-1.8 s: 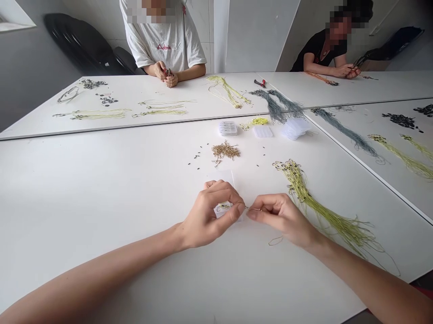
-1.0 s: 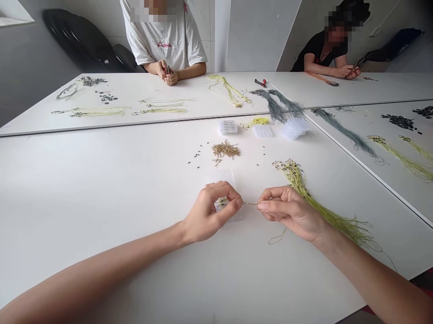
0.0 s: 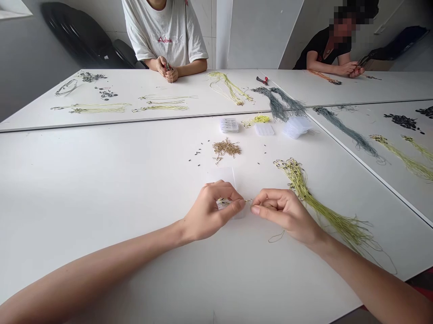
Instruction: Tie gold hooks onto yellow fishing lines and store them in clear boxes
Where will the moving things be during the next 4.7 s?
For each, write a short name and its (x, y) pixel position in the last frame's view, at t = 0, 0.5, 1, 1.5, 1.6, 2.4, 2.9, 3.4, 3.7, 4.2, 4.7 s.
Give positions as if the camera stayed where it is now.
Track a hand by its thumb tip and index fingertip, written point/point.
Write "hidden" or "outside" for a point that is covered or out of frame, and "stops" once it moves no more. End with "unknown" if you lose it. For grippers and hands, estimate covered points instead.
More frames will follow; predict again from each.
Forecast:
yellow fishing line with gold hook: (248, 202) (247, 198) (249, 204) (250, 201) (253, 203) (252, 202) (254, 217) (251, 218) (250, 221) (250, 223) (247, 204)
left hand: (244, 202)/(243, 214) (242, 197)/(240, 208) (245, 204)/(242, 217) (247, 204)/(248, 215) (250, 207)/(252, 216) (248, 208)/(252, 201) (247, 224)/(263, 222) (249, 229)/(260, 214) (243, 226)/(259, 215) (246, 225)/(265, 217) (239, 205)/(247, 204)
right hand: (253, 208)/(259, 216) (253, 213)/(261, 219) (255, 204)/(258, 209) (272, 198)/(262, 184) (270, 207)/(261, 196) (264, 202)/(265, 206) (252, 225)/(255, 231) (255, 221)/(252, 224) (255, 226)/(254, 230) (253, 227)/(256, 234) (252, 209)/(253, 215)

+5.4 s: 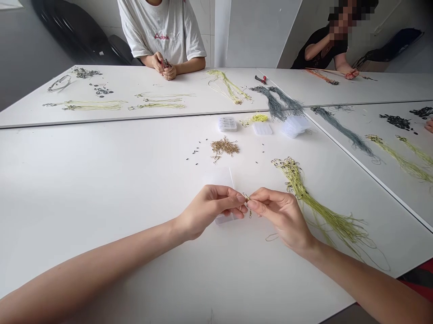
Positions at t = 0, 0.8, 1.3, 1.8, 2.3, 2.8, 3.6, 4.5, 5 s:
yellow fishing line with gold hook: (248, 202) (252, 208) (253, 209) (252, 205) (251, 205) (250, 204) (250, 202) (263, 194) (249, 216)
left hand: (245, 198)/(245, 208) (253, 207)/(258, 217) (252, 204)/(254, 221) (252, 207)/(258, 217) (252, 208)/(254, 224) (250, 211)/(249, 226) (251, 207)/(251, 225) (246, 197)/(243, 210) (246, 206)/(249, 209)
right hand: (251, 203)/(252, 210) (255, 200)/(254, 204) (253, 199)/(250, 210) (253, 200)/(252, 207) (254, 203)/(245, 205) (253, 206)/(251, 207) (253, 207)/(247, 202) (264, 190)/(263, 191) (248, 212)/(245, 212)

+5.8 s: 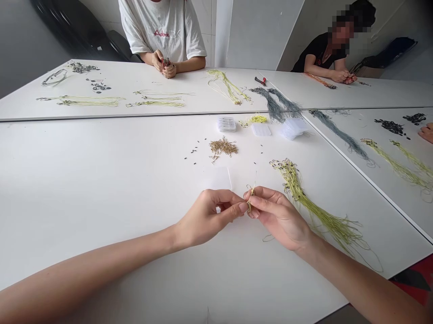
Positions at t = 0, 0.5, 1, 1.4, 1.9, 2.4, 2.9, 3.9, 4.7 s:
yellow fishing line with gold hook: (250, 201) (249, 202) (245, 216) (246, 205) (245, 205) (246, 205) (245, 205) (246, 205) (249, 199)
left hand: (248, 206)/(250, 218) (245, 211)/(252, 219) (237, 204)/(247, 206) (242, 202)/(247, 213) (244, 201)/(248, 213) (245, 204)/(248, 213) (245, 203)/(246, 212) (247, 206)/(240, 206) (252, 211)/(254, 223)
right hand: (251, 199)/(252, 202) (250, 199)/(251, 204) (243, 217)/(244, 218) (246, 205)/(246, 210) (247, 205)/(246, 210) (248, 206)/(246, 211) (247, 206)/(246, 209) (248, 203)/(248, 209) (252, 201)/(250, 208)

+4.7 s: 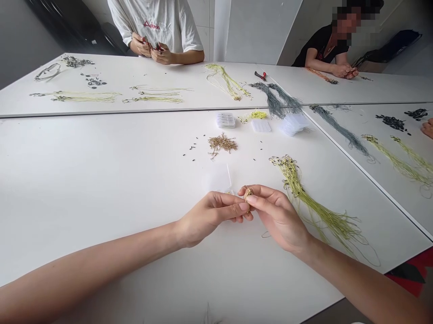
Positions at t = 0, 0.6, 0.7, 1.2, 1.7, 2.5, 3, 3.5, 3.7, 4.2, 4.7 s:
yellow fishing line with gold hook: (248, 195) (244, 194) (245, 194) (248, 196) (248, 195) (246, 202) (246, 208) (245, 208) (246, 209) (244, 213) (245, 218)
left hand: (250, 207)/(253, 219) (246, 201)/(246, 219) (246, 202)/(248, 220) (247, 205)/(246, 223) (247, 205)/(251, 219) (240, 196)/(241, 202) (236, 195)/(241, 192) (241, 197)/(239, 203) (236, 197)/(238, 202) (239, 220)/(254, 211) (240, 222)/(255, 220)
right hand: (250, 197)/(249, 204) (251, 198)/(245, 202) (251, 198)/(244, 201) (248, 201)/(245, 205) (250, 197)/(248, 205) (247, 203)/(241, 200) (245, 208)/(243, 206) (245, 213)/(244, 212) (247, 213)/(246, 210) (249, 217)/(256, 205) (247, 222)/(252, 208)

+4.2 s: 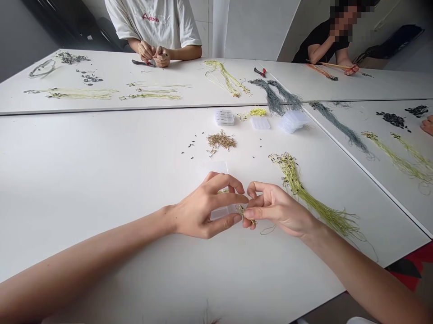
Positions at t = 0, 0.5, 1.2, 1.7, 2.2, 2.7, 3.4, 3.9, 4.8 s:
yellow fishing line with gold hook: (242, 211) (243, 215) (246, 214) (243, 210) (238, 205) (237, 200) (236, 202) (236, 205) (234, 206)
left hand: (237, 217)/(252, 208) (238, 219)/(253, 218) (235, 210)/(244, 219) (232, 207)/(241, 215) (232, 205)/(238, 213) (233, 204)/(237, 201) (230, 200)/(232, 207) (234, 208)/(244, 203) (233, 206)/(232, 217)
right hand: (247, 214)/(254, 202) (245, 219)/(250, 205) (246, 200)/(239, 206) (245, 204)/(246, 224) (245, 208)/(254, 222) (244, 204)/(249, 217) (243, 206)/(248, 218) (242, 207)/(249, 220) (238, 207)/(241, 218)

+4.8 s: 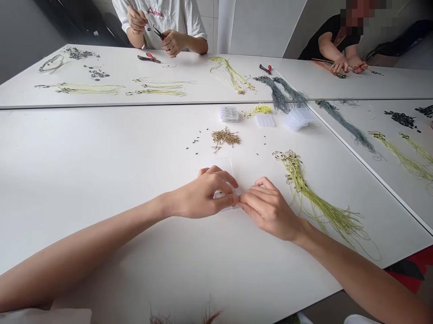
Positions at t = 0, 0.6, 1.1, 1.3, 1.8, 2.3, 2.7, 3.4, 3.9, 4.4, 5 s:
yellow fishing line with gold hook: (237, 200) (233, 195) (230, 193) (231, 193) (230, 194) (229, 196) (227, 197) stops
left hand: (237, 199)/(235, 211) (230, 196)/(230, 208) (228, 195)/(220, 209) (229, 196)/(221, 210) (227, 196)/(219, 210) (225, 196)/(218, 210) (222, 197)/(212, 211) (221, 197)/(213, 210) (220, 197)/(209, 209) (217, 203)/(224, 204) (220, 212)/(224, 202)
right hand: (241, 201)/(244, 212) (239, 199)/(234, 204) (241, 200)/(231, 202) (240, 200)/(231, 202) (236, 200)/(231, 205) (234, 199)/(230, 204) (232, 200)/(229, 205) (232, 202)/(228, 206) (230, 200)/(228, 208) (230, 200)/(227, 207) (229, 200)/(224, 205)

